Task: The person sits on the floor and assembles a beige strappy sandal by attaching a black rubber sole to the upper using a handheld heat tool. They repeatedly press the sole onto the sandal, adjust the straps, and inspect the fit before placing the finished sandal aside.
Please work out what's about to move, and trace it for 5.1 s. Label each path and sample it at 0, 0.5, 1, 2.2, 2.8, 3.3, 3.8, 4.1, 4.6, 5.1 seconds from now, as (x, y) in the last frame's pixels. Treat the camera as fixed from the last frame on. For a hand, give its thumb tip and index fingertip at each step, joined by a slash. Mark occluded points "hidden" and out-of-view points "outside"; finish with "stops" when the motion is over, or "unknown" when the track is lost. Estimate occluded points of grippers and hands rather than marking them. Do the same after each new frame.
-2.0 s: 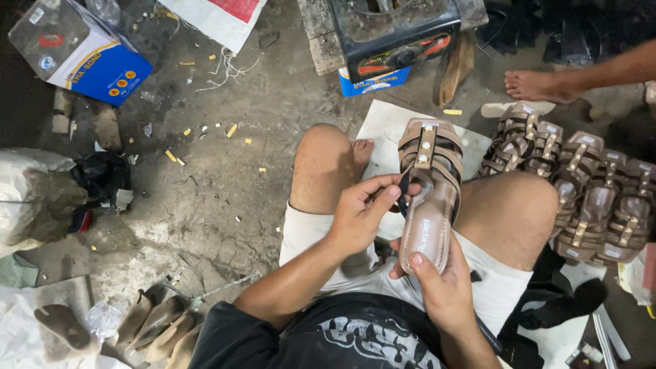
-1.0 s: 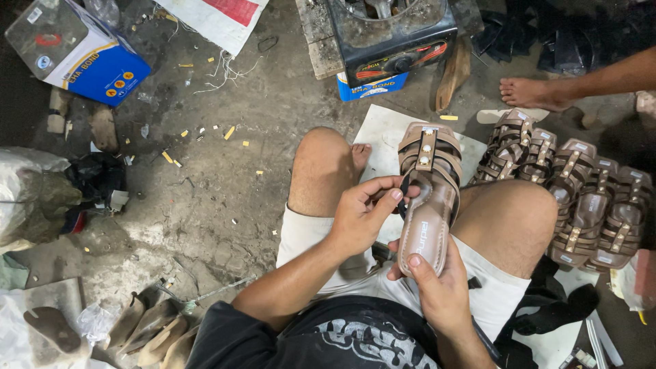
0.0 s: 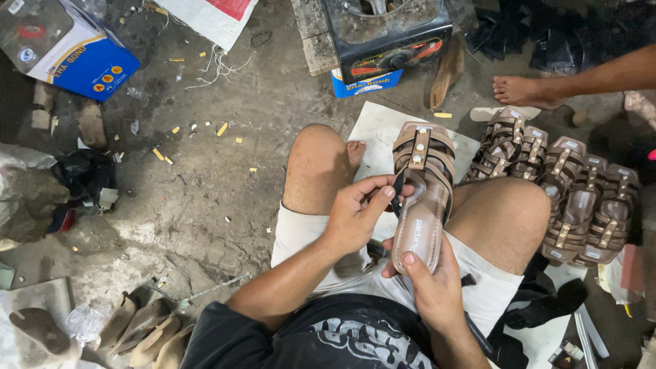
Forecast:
beige strappy sandal: (421, 195) (420, 195) (419, 195) (419, 195) (417, 195) (421, 197) (410, 211) stops
right hand: (408, 254)/(410, 223) (405, 253)/(407, 224) (404, 253)/(407, 223) (404, 254)/(407, 225) (403, 253)/(407, 224) (408, 250)/(409, 223) (414, 232)/(397, 222) (410, 222)/(392, 214) (406, 228)/(393, 219) (400, 234)/(393, 225)

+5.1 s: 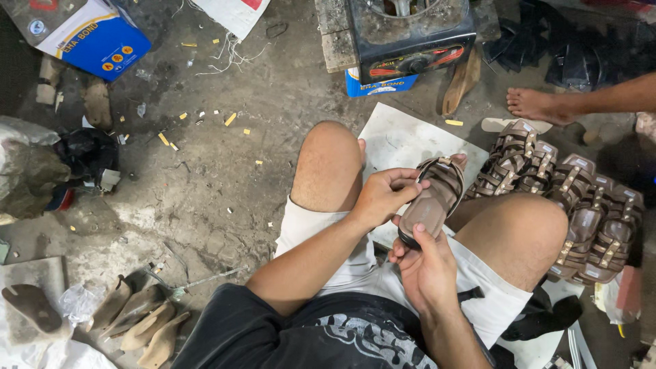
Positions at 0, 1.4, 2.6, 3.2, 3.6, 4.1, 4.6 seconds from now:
beige strappy sandal: (430, 201) (438, 179) (429, 183) (452, 214) (448, 223) (461, 192) (522, 238)
left hand: (419, 188)/(420, 177) (432, 212)/(425, 187) (435, 224)/(411, 146) (416, 239)/(458, 199) (420, 266)/(428, 174) (419, 237)/(430, 181) (466, 295)/(490, 244)
right hand: (422, 225)/(414, 216) (432, 265)/(425, 229) (402, 265)/(428, 237) (435, 254)/(429, 250) (447, 250)/(440, 252) (489, 247)/(526, 226) (532, 263)/(574, 233)

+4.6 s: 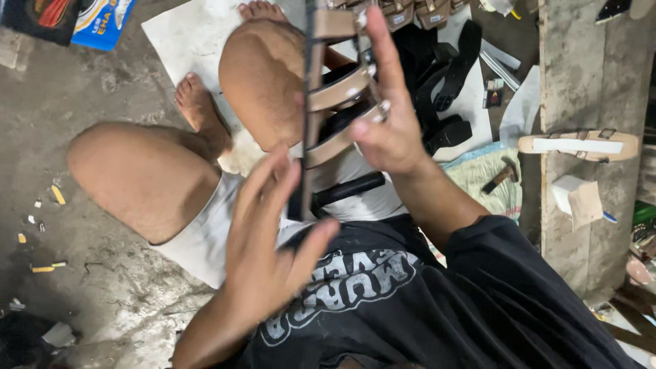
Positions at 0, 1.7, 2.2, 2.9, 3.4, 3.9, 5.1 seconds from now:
beige strappy sandal: (333, 92) hidden (376, 13) (376, 13) (376, 13) (376, 13) hidden
left hand: (326, 230)/(288, 178) (235, 100)/(216, 74) (237, 100)/(218, 76) (242, 117)/(221, 87) (240, 126)/(219, 96) (240, 128)/(220, 96) (246, 122)/(224, 93)

